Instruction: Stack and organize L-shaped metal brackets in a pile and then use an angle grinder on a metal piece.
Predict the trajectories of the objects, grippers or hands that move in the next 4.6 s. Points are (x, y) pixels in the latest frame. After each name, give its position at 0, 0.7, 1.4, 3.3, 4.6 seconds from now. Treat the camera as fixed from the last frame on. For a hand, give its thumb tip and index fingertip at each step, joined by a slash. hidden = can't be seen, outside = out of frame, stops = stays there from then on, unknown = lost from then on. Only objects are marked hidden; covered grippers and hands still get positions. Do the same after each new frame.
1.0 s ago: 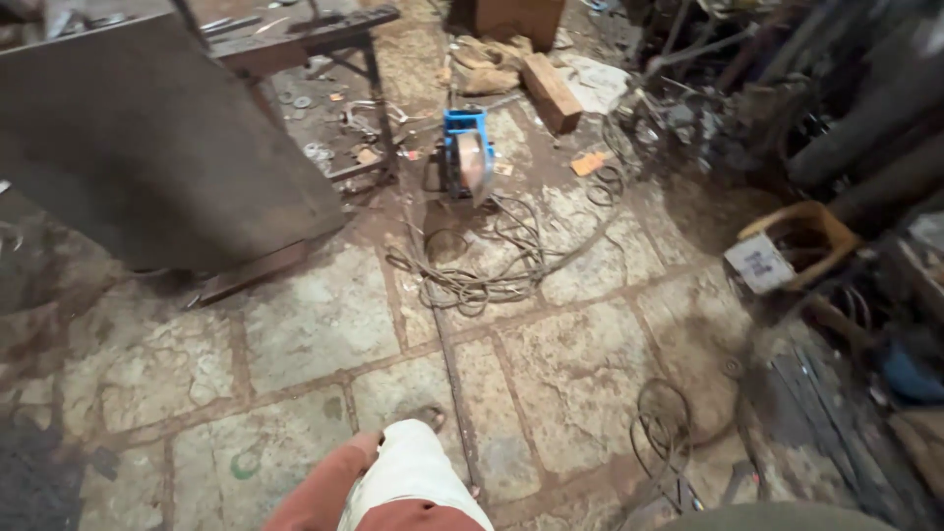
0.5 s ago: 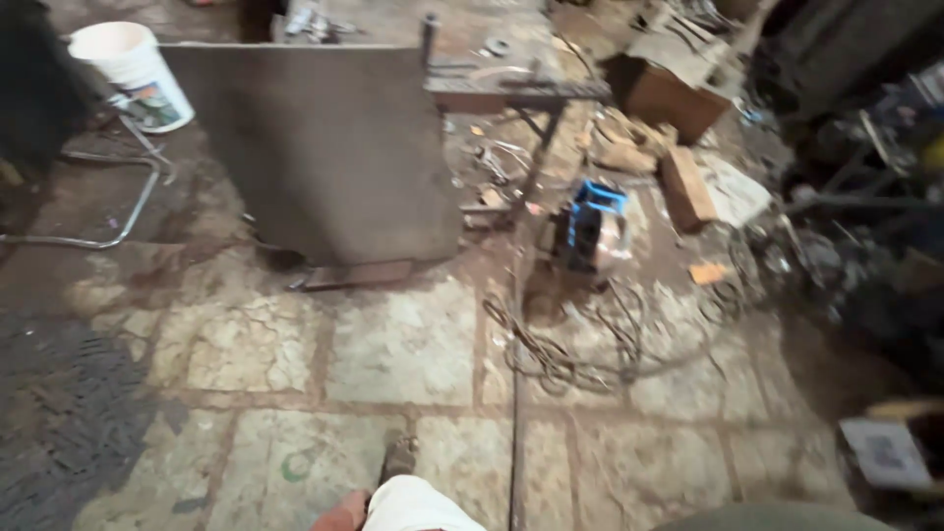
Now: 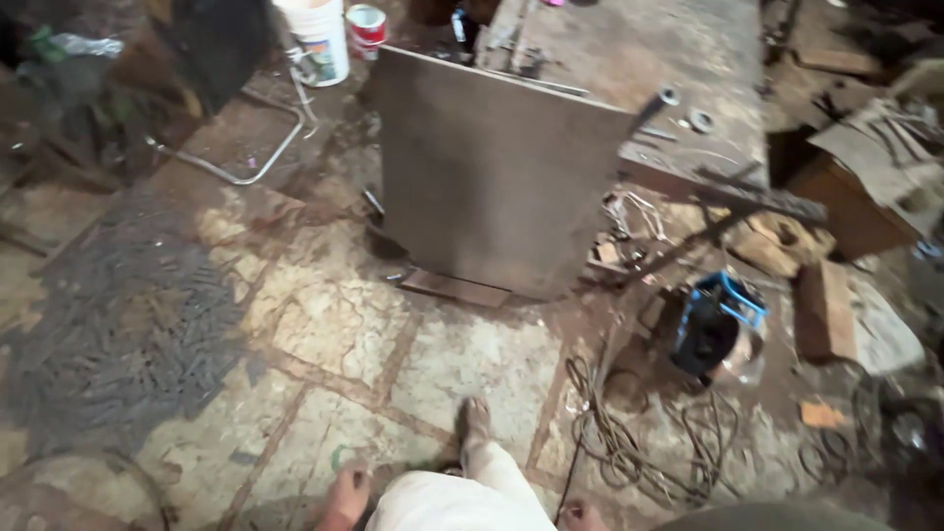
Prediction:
teal angle grinder: hidden outside outside (543, 68) outside
left hand: (372, 465)/(367, 453) (328, 367)/(336, 367) (233, 169)/(230, 169) (518, 67)/(529, 57) outside
right hand: (555, 503)/(562, 496) (504, 259)/(505, 250) outside (378, 161)/(386, 184) (430, 22)/(439, 23)

